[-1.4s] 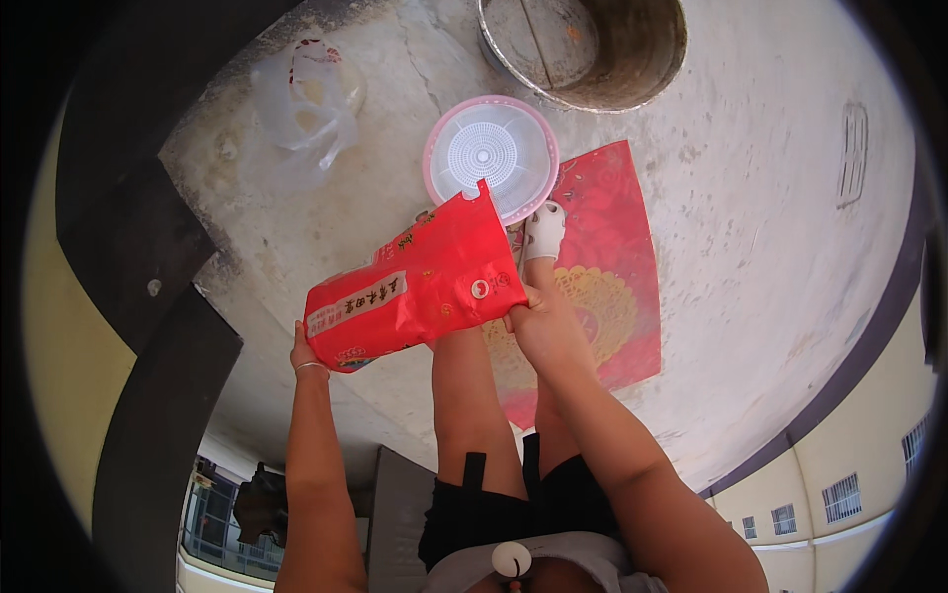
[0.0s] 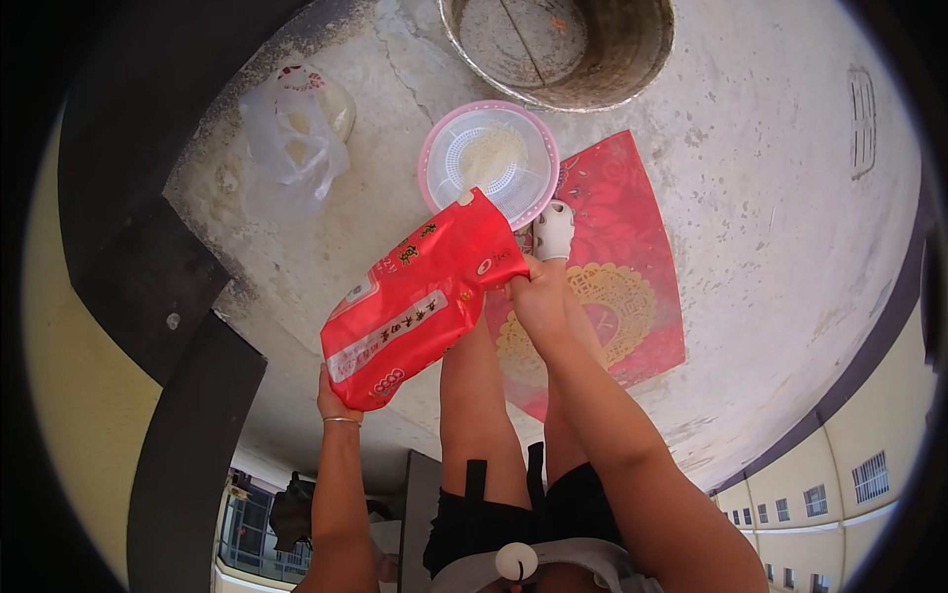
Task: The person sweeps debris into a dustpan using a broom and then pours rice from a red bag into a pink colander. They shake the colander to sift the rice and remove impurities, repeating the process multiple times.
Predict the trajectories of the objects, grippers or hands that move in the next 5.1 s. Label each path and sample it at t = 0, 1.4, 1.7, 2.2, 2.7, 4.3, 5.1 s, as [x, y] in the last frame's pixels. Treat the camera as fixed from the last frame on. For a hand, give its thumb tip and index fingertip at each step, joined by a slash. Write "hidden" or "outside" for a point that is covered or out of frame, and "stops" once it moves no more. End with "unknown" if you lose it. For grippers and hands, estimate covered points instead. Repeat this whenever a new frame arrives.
red rice bag: [419, 304] [418, 321] [416, 329] [422, 366] [519, 394] [711, 251] [782, 206]
pink and white colander: [489, 165] [489, 165] [489, 165] [489, 165] [489, 165] [307, 87] [587, 12]
left hand: [323, 362]/[341, 346] [321, 379]/[339, 365] [322, 376]/[340, 364] [323, 337]/[344, 338] [386, 250]/[400, 257] [227, 297]/[225, 275] [446, 61]/[446, 52]
right hand: [512, 279]/[495, 266] [506, 322]/[488, 317] [489, 355]/[471, 350] [438, 503]/[420, 483] [524, 568]/[521, 553] [673, 321]/[668, 330] [719, 147]/[710, 135]

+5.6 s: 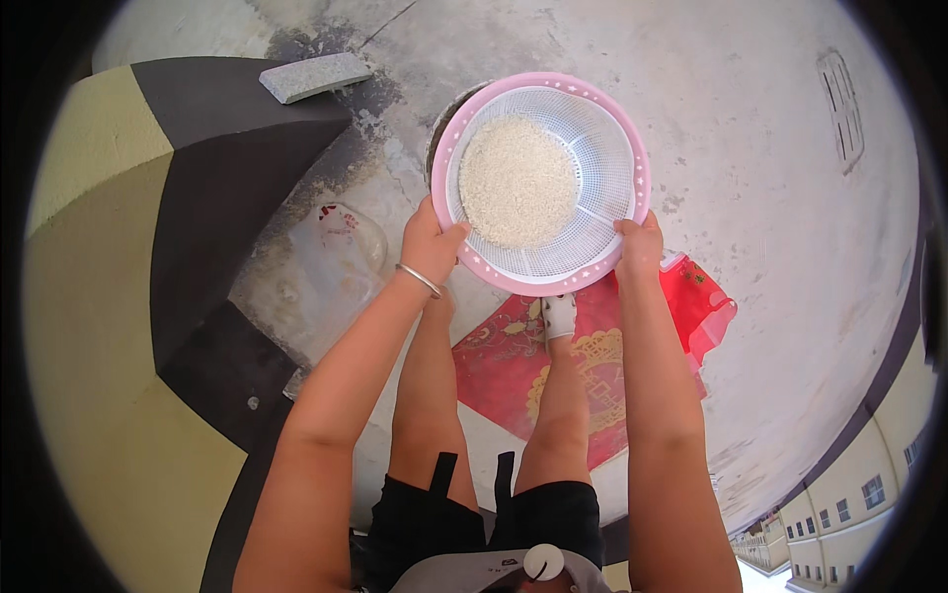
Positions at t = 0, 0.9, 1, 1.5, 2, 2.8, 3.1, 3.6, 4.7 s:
pink and white colander: [541, 184] [497, 173] [505, 172] [495, 175] [513, 177] [522, 170] [506, 169] [535, 176] [559, 182]
left hand: [447, 216]/[441, 198] [441, 205]/[428, 188] [444, 209]/[431, 191] [427, 195]/[419, 182] [417, 191]/[437, 193] [403, 182]/[431, 185] [384, 180]/[419, 184] [406, 183]/[434, 181] [429, 188]/[447, 187]
right hand: [610, 217]/[616, 199] [595, 220]/[602, 199] [602, 217]/[610, 198] [618, 216]/[632, 199] [600, 225]/[610, 204] [592, 219]/[605, 197] [584, 225]/[596, 201] [617, 220]/[629, 199] [615, 207]/[629, 187]

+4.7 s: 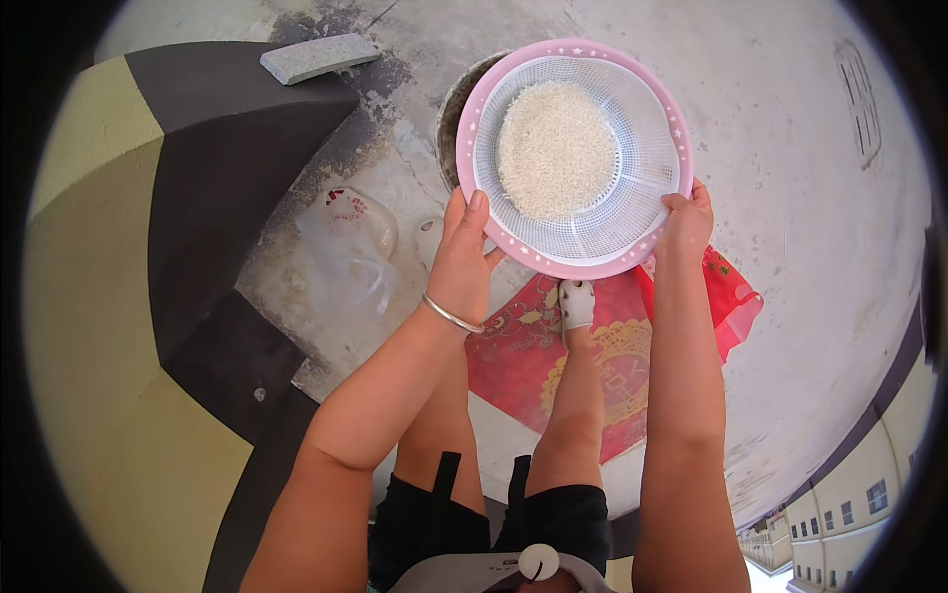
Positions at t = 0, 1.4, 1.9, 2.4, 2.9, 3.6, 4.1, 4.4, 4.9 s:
pink and white colander: [575, 159] [543, 149] [540, 139] [536, 145] [529, 148] [538, 152] [537, 156] [537, 156] [543, 162]
left hand: [428, 168]/[449, 167] [494, 247]/[492, 210] [485, 235]/[484, 201] [484, 239]/[483, 206] [480, 239]/[481, 214] [483, 239]/[479, 206] [484, 245]/[483, 221] [484, 246]/[486, 223] [478, 249]/[480, 229]
right hand: [636, 188]/[650, 167] [531, 158]/[522, 104] [520, 179]/[493, 155] [527, 177]/[504, 142] [593, 149]/[572, 120] [476, 214]/[458, 172] [598, 142]/[596, 107] [568, 114]/[563, 81] [522, 125]/[502, 112]

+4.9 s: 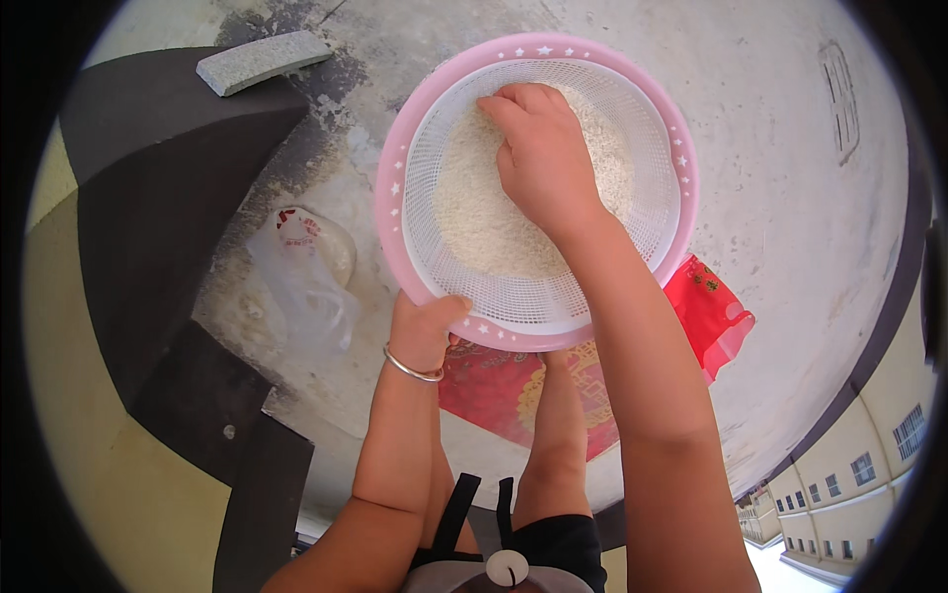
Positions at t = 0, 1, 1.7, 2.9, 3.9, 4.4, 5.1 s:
pink and white colander: [536, 191] [483, 185] [568, 188] [521, 170] [552, 183] [547, 188] [538, 190]
left hand: [460, 298]/[461, 271] [405, 262]/[398, 242] [463, 281]/[437, 245] [470, 289]/[461, 250] [483, 294]/[472, 244] [481, 303]/[469, 253] [481, 302]/[474, 259]
right hand: [514, 147]/[490, 129] [598, 263]/[607, 224] [625, 266]/[636, 232] [610, 265]/[630, 226] [484, 254]/[458, 213] [587, 227]/[592, 174] [594, 175]/[584, 134]

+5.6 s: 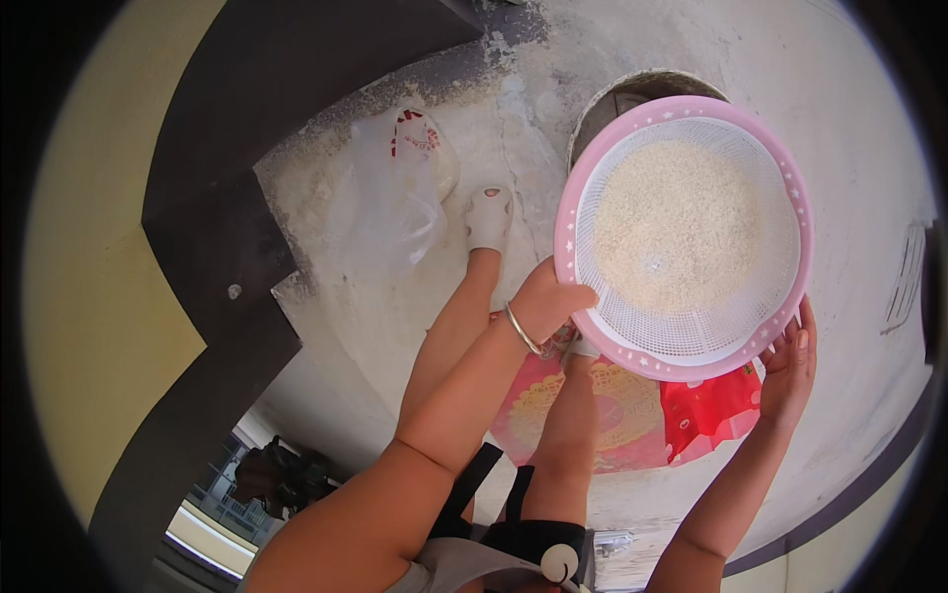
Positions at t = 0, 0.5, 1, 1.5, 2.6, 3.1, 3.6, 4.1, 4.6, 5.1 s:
pink and white colander: [683, 239] [605, 280] [429, 259] [384, 239] [335, 199] [332, 209] [334, 215] [347, 231] [384, 237] [524, 290]
translucent plastic bag: [393, 190] [393, 190] [372, 166] [361, 147] [335, 158] [342, 161] [350, 158] [368, 162] [385, 167] [421, 185]
left hand: [592, 294]/[604, 263] [430, 246]/[418, 208] [310, 164]/[315, 164] [319, 192]/[324, 190] [296, 202]/[303, 184] [306, 195]/[312, 180] [313, 201]/[320, 188] [325, 209]/[329, 197] [334, 212]/[335, 202] [353, 259]/[344, 245]
right hand: [790, 328]/[799, 298] [693, 357]/[698, 326] [547, 296]/[550, 280] [455, 247]/[461, 242] [362, 183]/[372, 198] [355, 193]/[365, 207] [358, 198]/[370, 213] [384, 220]/[395, 236] [424, 239]/[434, 258] [601, 314]/[599, 313]

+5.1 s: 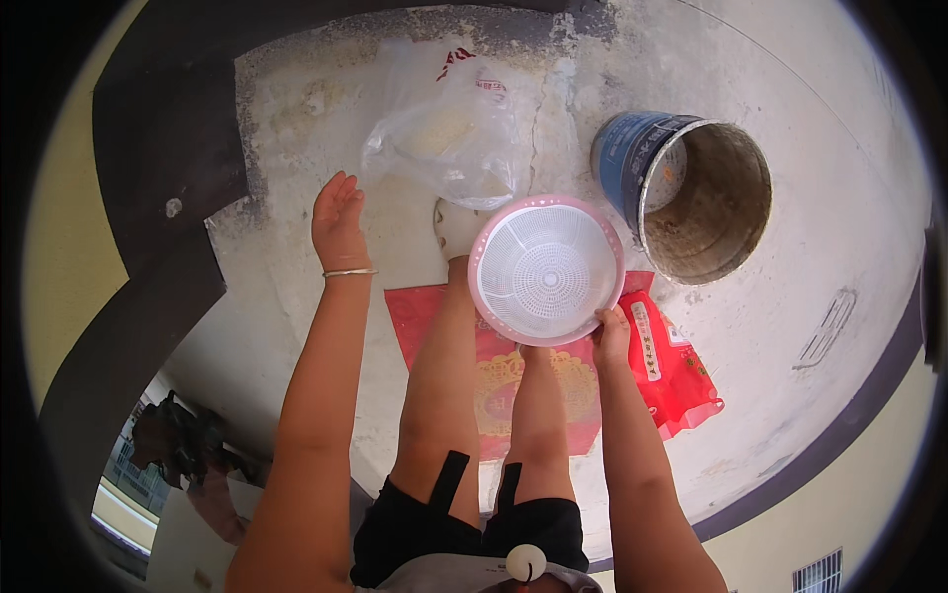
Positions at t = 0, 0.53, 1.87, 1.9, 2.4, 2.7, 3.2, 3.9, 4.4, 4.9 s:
red rice bag: [667, 363] [667, 363] [687, 408] [687, 414] [613, 432] [541, 373] [480, 321] [478, 320] [478, 326] [449, 329]
pink and white colander: [547, 271] [551, 252] [566, 249] stops
left hand: [361, 193]/[347, 173] [522, 350]/[522, 335] [551, 332]/[541, 325] [559, 332]/[548, 324] [506, 306]/[501, 304] [378, 272]/[379, 278] [322, 268]/[325, 280] [331, 291]/[336, 300] [321, 301]/[324, 311] [304, 269]/[305, 275]
right hand: [598, 308]/[597, 306] [587, 290]/[596, 281] [661, 462]/[663, 454] [658, 471]/[661, 464] [608, 522]/[612, 514] [582, 462]/[585, 446] [560, 377]/[550, 357] [551, 334]/[551, 309] [549, 344]/[547, 325] [481, 413]/[482, 410]

